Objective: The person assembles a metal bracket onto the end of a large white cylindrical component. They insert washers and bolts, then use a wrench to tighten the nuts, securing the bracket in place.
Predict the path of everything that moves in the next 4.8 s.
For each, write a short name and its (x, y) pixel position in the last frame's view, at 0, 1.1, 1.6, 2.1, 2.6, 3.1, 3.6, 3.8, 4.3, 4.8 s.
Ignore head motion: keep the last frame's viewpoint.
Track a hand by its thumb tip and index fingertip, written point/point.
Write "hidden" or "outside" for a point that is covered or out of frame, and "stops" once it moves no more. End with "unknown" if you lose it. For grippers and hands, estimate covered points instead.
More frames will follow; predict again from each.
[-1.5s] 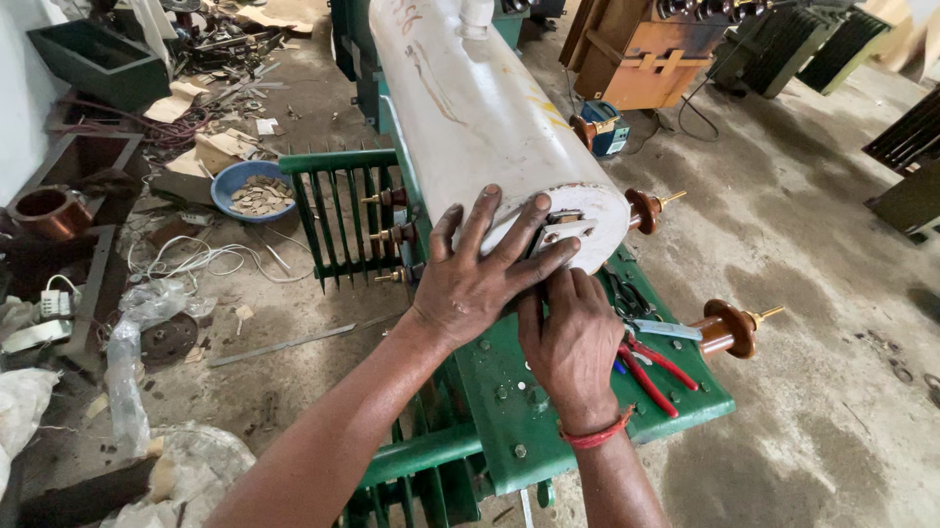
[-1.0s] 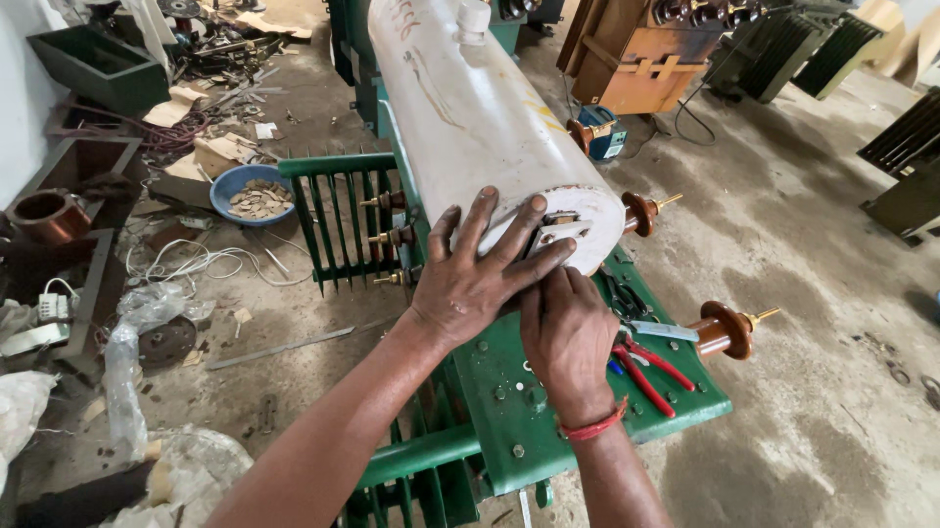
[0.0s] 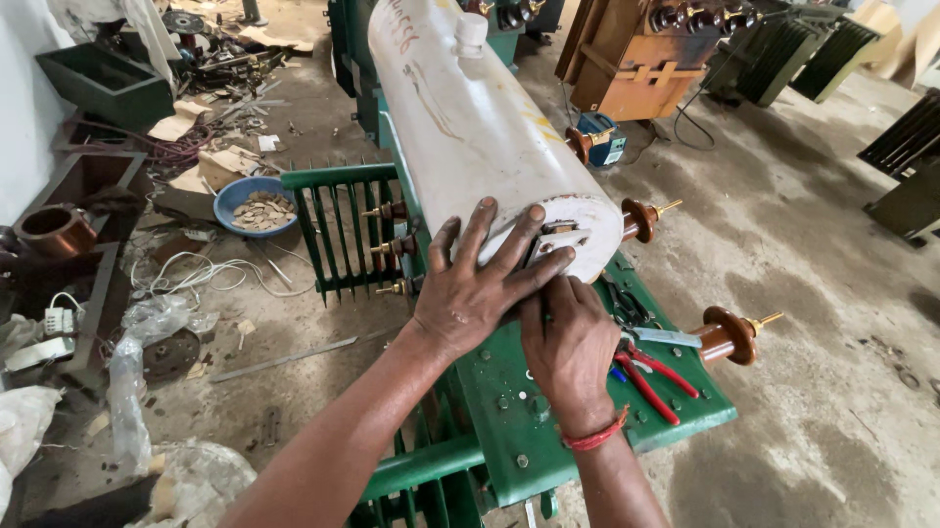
small steel nut: hidden hidden hidden hidden hidden hidden (537, 364) (535, 353) (521, 318) (517, 317)
left hand: (527, 273)/(570, 249) (546, 303)/(573, 251) (546, 304)/(573, 252) (548, 309)/(573, 251) (539, 308)/(557, 263) (505, 394)/(505, 391) (509, 335)/(508, 336) (510, 324)/(508, 323) (505, 319)/(500, 316) (526, 191)/(521, 184)
right hand: (529, 289)/(543, 291) (551, 365)/(547, 354) (551, 365)/(553, 363) (554, 387)/(544, 380) (553, 398)/(546, 388) (525, 398)/(528, 387) (541, 368)/(538, 359) (540, 357)/(538, 349) (522, 332)/(524, 320) (514, 331)/(524, 326)

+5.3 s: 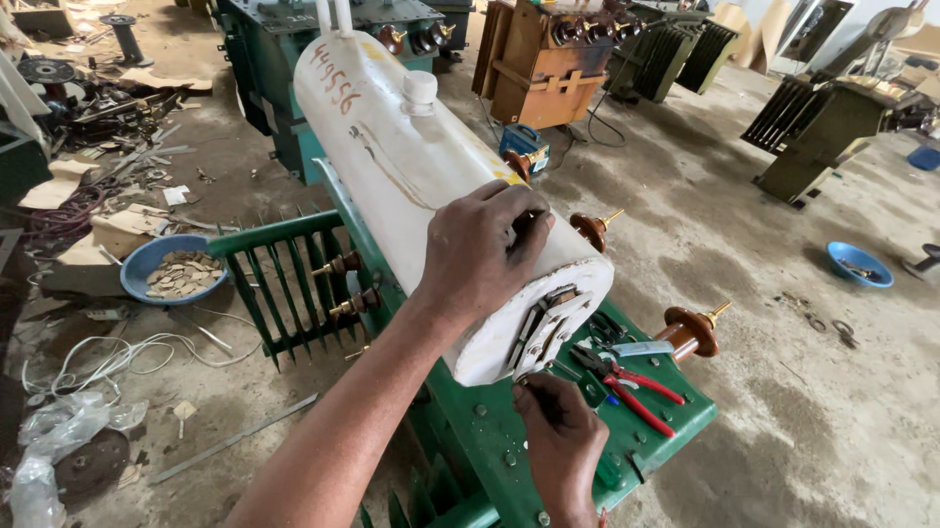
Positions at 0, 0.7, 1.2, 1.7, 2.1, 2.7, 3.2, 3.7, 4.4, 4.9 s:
flat silver washer: hidden hidden hidden hidden hidden hidden hidden hidden (560, 385) (552, 362)
left hand: (545, 216)/(539, 214) (549, 217)/(537, 216) (574, 214)/(549, 216) (668, 197)/(668, 176) (766, 366)/(746, 332) (600, 234)/(579, 198) (601, 236)/(583, 203) (597, 234)/(574, 208) (600, 236)/(573, 222) (601, 239)/(574, 223)
right hand: (521, 390)/(530, 380) (524, 393)/(530, 390) (533, 389)/(526, 397) (567, 433)/(580, 417) (571, 413)/(579, 395) (562, 395)/(563, 396) (557, 364)/(562, 361) (580, 365)/(574, 364) (556, 386)/(557, 385) (555, 372)/(563, 363)

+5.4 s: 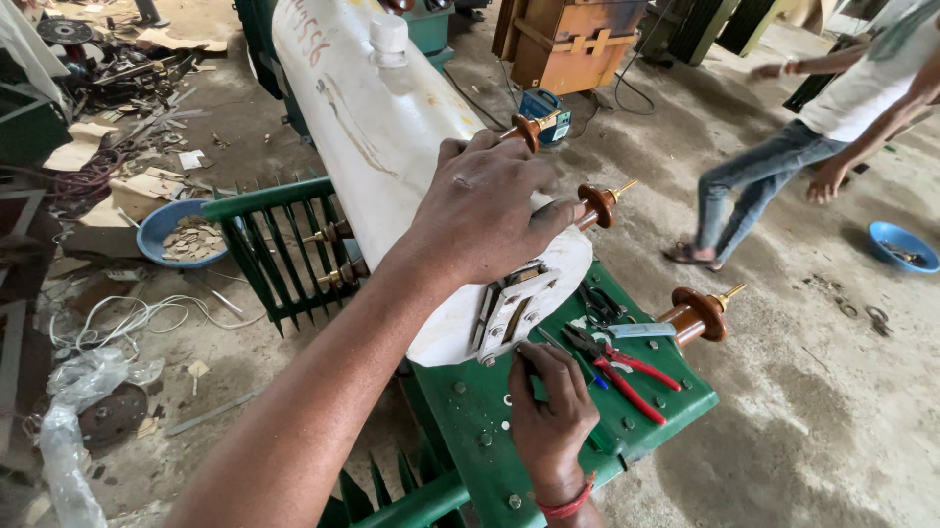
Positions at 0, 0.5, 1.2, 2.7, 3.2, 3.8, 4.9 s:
flat silver washer: hidden hidden hidden (520, 398) (558, 291) (544, 289) hidden
small steel nut: hidden hidden hidden (516, 389) (516, 389) (516, 389) (537, 357)
left hand: (572, 210)/(543, 190) (571, 211)/(549, 195) (576, 215)/(547, 200) (575, 218)/(554, 202) (574, 219)/(546, 200) (575, 220)/(542, 196) (545, 296)/(560, 195)
right hand: (519, 356)/(527, 345) (528, 348)/(528, 355) (517, 364)/(528, 352) (520, 405)/(525, 397) (570, 302)/(571, 288) (544, 300)/(561, 287) (533, 358)/(529, 366)

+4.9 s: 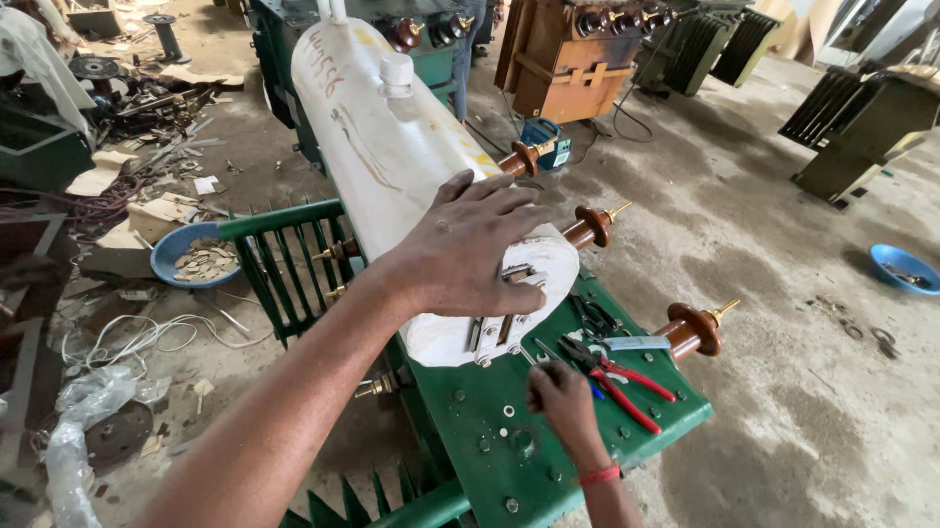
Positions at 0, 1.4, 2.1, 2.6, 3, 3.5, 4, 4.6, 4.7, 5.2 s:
small steel nut: (535, 368) (537, 286) stops
flat silver washer: (508, 411) (508, 411) (508, 411) (508, 411) (508, 411) (505, 410) (511, 311) (501, 299) (503, 298) hidden
left hand: (535, 300)/(547, 207) (519, 298)/(538, 206) (519, 303)/(536, 209) (517, 304)/(537, 207) (517, 304)/(536, 212) (517, 295)/(542, 214) (499, 309)/(549, 221) (494, 315)/(546, 217) stops
right hand: (531, 368)/(527, 377) (544, 293)/(549, 296) (547, 281)/(546, 298) (548, 285)/(529, 317) (546, 285)/(543, 300) (504, 412)/(505, 401) (527, 327)/(529, 320) (513, 313)/(518, 299) (520, 329)/(524, 310) (558, 401)/(572, 409)

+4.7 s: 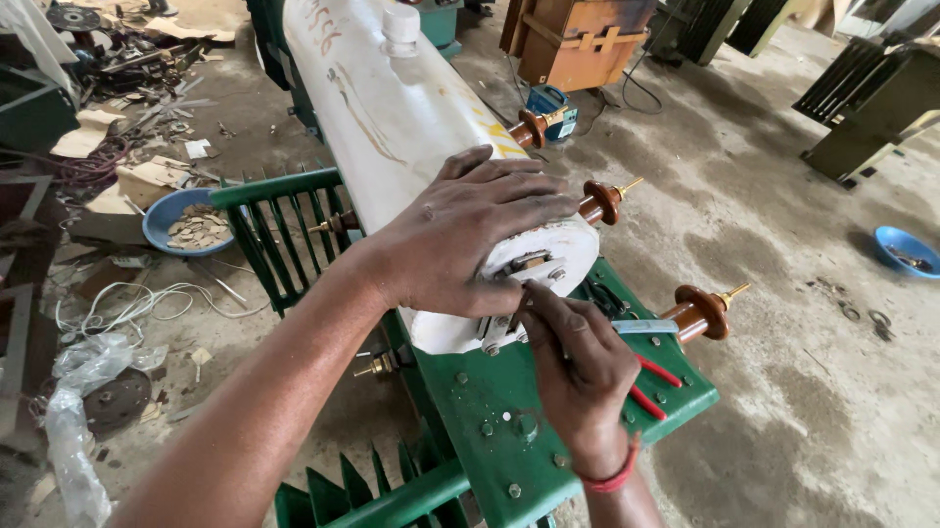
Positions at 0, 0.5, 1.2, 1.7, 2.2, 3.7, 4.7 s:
small steel nut: hidden hidden (566, 332) (528, 290) (528, 291) (529, 296) (531, 284)
right hand: (540, 320)/(545, 299) (565, 387)/(578, 395) (578, 345)/(573, 330) (535, 303)/(537, 286) (522, 315)/(540, 290) (521, 315)/(538, 302) (544, 283)/(523, 315)

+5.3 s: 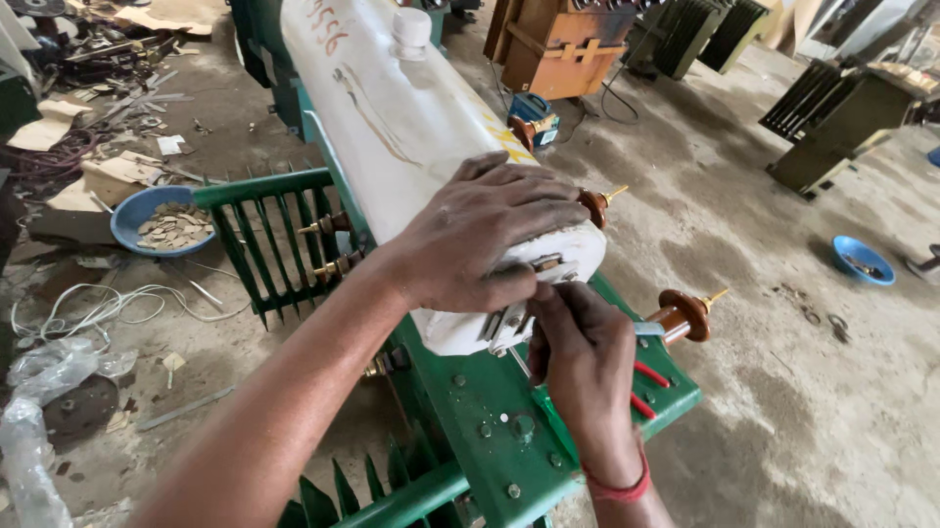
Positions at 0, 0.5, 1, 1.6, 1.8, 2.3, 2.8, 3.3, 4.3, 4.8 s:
small silver wrench: hidden (551, 359) (540, 359) (585, 285) (584, 276) (566, 297) (573, 298) (579, 299) (603, 267) (586, 279)
left hand: (525, 286)/(581, 206) (554, 304)/(590, 220) (556, 296)/(588, 214) (558, 269)/(589, 213) (556, 273)/(586, 214) (554, 272)/(585, 216) (557, 276)/(585, 213) (557, 288)/(582, 210) (555, 268)/(588, 216) (549, 268)/(583, 215)
right hand: (541, 282)/(524, 310) (562, 372)/(559, 366) (538, 375)/(555, 366) (600, 295)/(594, 284) (594, 284)/(588, 277) (561, 322)/(579, 302) (543, 314)/(561, 304) (605, 314)/(591, 315) (633, 229)/(631, 236) (608, 297)/(615, 284)

